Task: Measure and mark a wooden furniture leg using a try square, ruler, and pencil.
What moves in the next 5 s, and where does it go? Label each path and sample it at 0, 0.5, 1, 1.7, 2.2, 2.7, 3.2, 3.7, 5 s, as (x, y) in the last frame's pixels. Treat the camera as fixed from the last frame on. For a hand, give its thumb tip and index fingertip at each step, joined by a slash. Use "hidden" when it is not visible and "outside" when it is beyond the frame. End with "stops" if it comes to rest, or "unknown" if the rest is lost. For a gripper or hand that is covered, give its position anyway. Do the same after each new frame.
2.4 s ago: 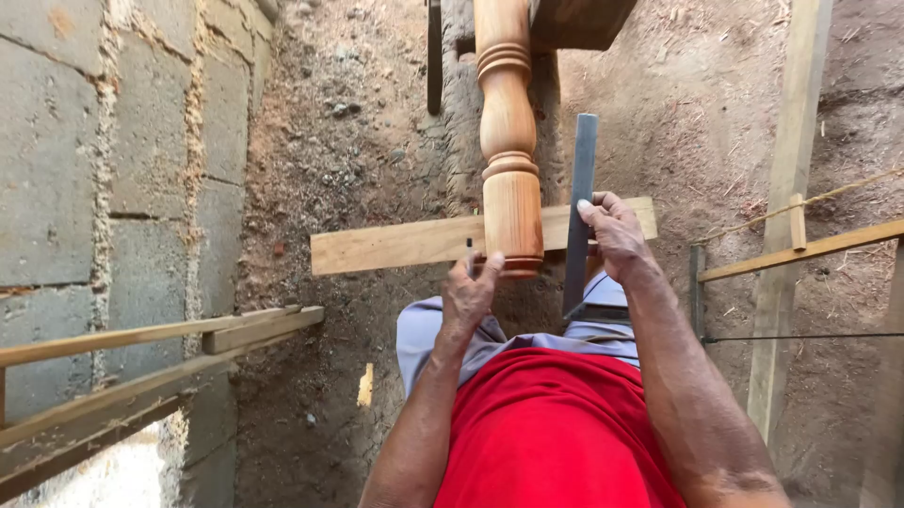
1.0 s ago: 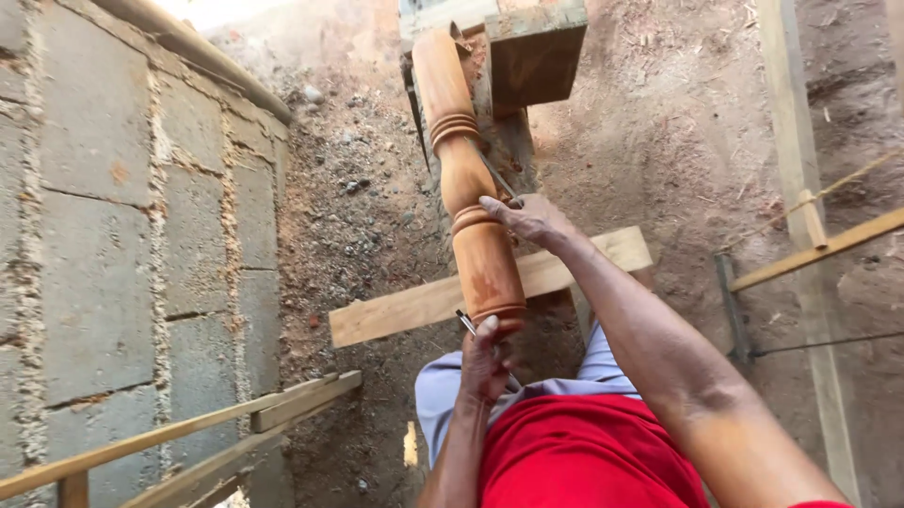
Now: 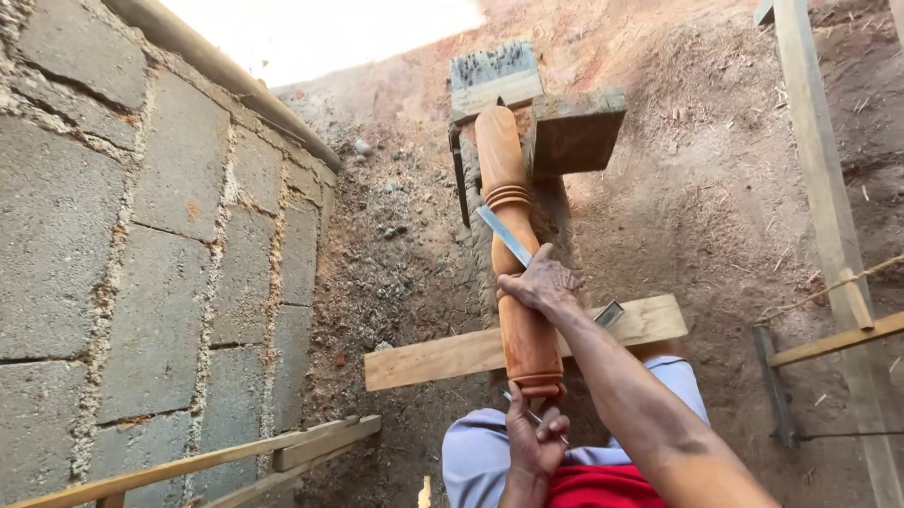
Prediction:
metal try square: (542, 272) (552, 259) (599, 302) (584, 302) (575, 299) (576, 309) (564, 297) stops
pencil: (534, 418) (536, 403) (473, 365) (465, 315) (450, 327) (448, 318) (462, 316) stops
left hand: (509, 382)/(542, 375) (509, 365)/(546, 360) (500, 355)/(499, 354) (495, 308)/(491, 307) (478, 311)/(474, 305) (474, 301)/(471, 311) (488, 304)/(483, 306) (494, 301)/(489, 304) (471, 311)/(466, 311)
right hand: (504, 288)/(545, 255) (507, 262)/(548, 245) (561, 301)/(563, 282) (551, 317)/(549, 294) (559, 314)/(557, 297) (558, 306)/(558, 303) (552, 293)/(547, 286) stops

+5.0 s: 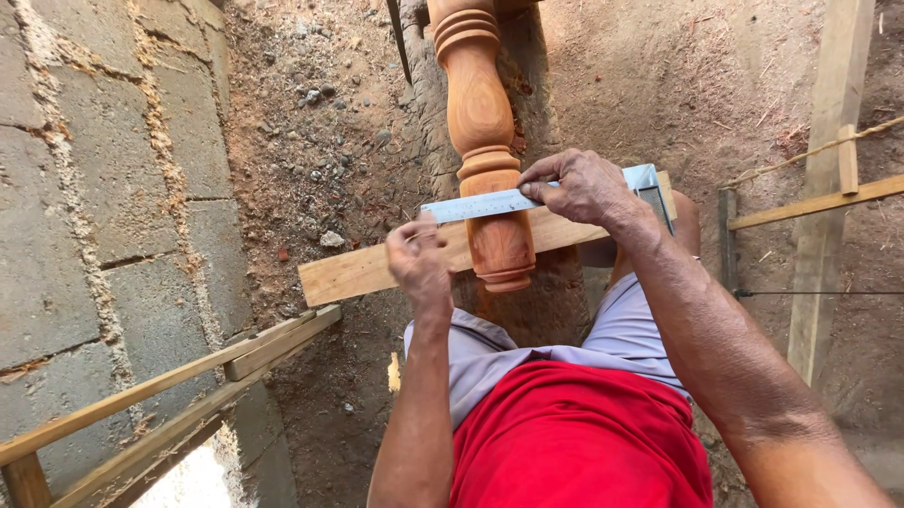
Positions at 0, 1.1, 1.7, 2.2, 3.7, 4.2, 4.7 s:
pencil: (420, 234) (439, 193) (441, 193) (441, 194) (438, 195) (455, 192) (458, 192)
left hand: (428, 224)/(422, 223) (462, 184)/(457, 190) (465, 185)/(459, 190) (466, 185)/(459, 192) (462, 187)/(457, 191) (479, 183)/(472, 190) (482, 184)/(474, 189)

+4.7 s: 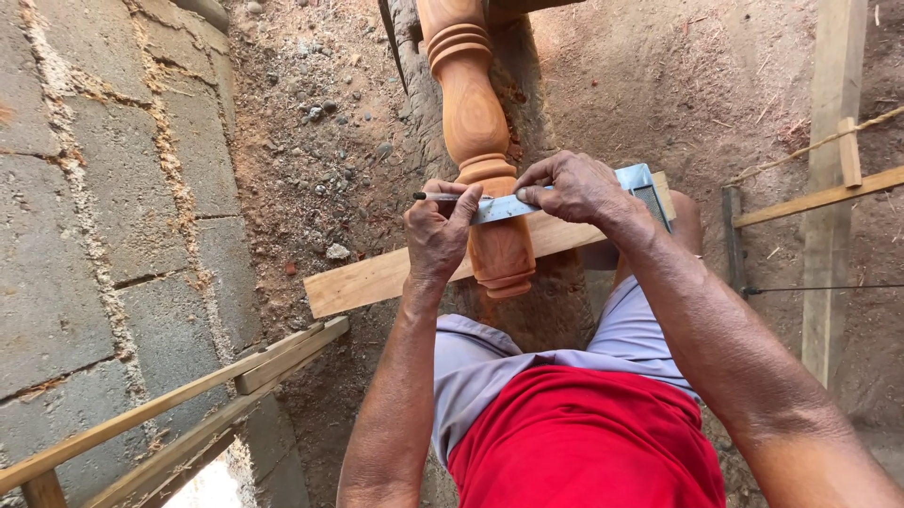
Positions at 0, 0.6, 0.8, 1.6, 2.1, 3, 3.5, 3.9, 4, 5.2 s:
turned wooden furniture leg: (473, 114) (473, 114) (473, 114) (473, 114) (473, 114) (479, 99) (480, 96) (476, 91) (476, 102) (474, 100)
metal try square: (541, 198) (541, 197) (542, 197) (541, 197) (543, 198) (519, 176) (514, 163) (513, 165) (513, 174) (560, 239)
pencil: (453, 198) (453, 196) (452, 195) (450, 196) (413, 205) hidden hidden hidden hidden (433, 270)
left hand: (477, 188)/(469, 194) (477, 186)/(470, 194) (478, 187)/(471, 192) (476, 188)/(471, 192) (420, 188)/(422, 196) (548, 266)/(485, 236) (552, 269)/(485, 236) (555, 259)/(481, 230) (556, 260)/(471, 229) (465, 255)/(471, 255)
right hand: (522, 195)/(520, 188) (522, 196)/(520, 188) (522, 197)/(520, 189) (521, 196)/(517, 188) (523, 197)/(519, 189) (474, 197)/(520, 159) (481, 198)/(523, 163) (479, 191)/(516, 151) (479, 193)/(515, 152) (535, 242)/(535, 236)

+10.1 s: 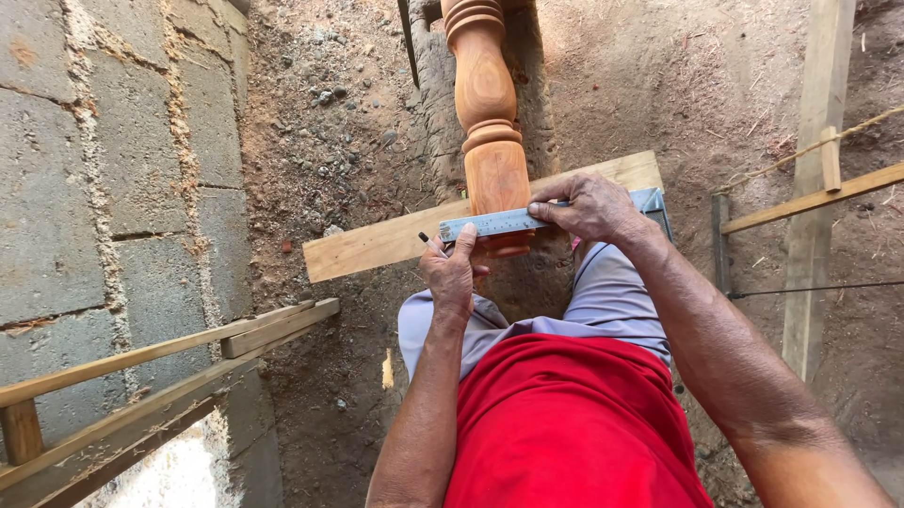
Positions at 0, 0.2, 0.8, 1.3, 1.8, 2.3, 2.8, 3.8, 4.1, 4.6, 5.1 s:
pencil: (432, 244) (432, 244) (431, 244) (431, 245) (426, 249) (427, 224) (451, 210) stops
left hand: (466, 227)/(469, 227) (466, 227)/(469, 227) (466, 227)/(468, 226) (465, 227)/(469, 227) (458, 233)/(459, 232) (400, 202)/(446, 214) (480, 206)/(479, 203) stops

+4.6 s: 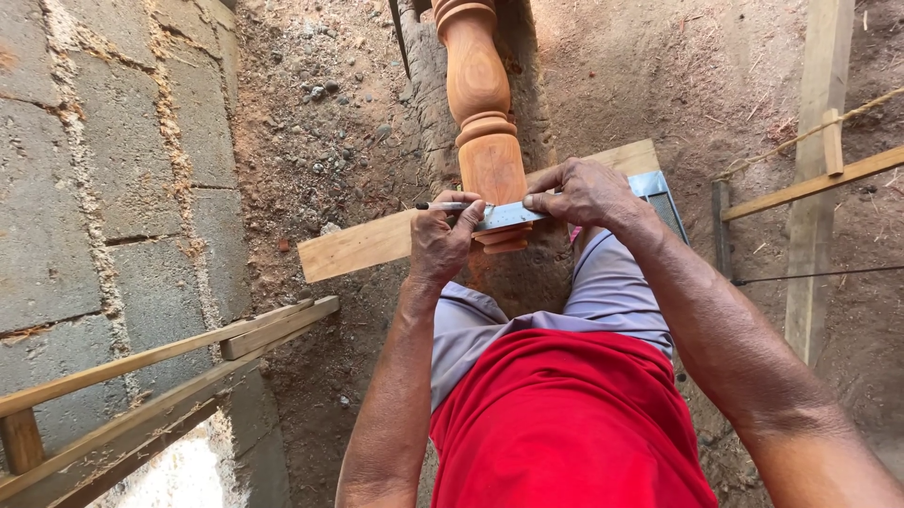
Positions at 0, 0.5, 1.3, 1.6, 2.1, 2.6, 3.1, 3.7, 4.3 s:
pencil: (452, 206) (453, 207) (458, 209) (462, 207) (465, 203) (465, 202) (466, 204) (464, 204) (402, 230)
left hand: (481, 204)/(479, 201) (481, 205)/(479, 201) (486, 205)/(482, 201) (494, 205)/(491, 201) (494, 203)/(493, 202) (495, 204)/(493, 203) (496, 205)/(492, 201) (494, 204)/(490, 201) (409, 219)/(436, 222)

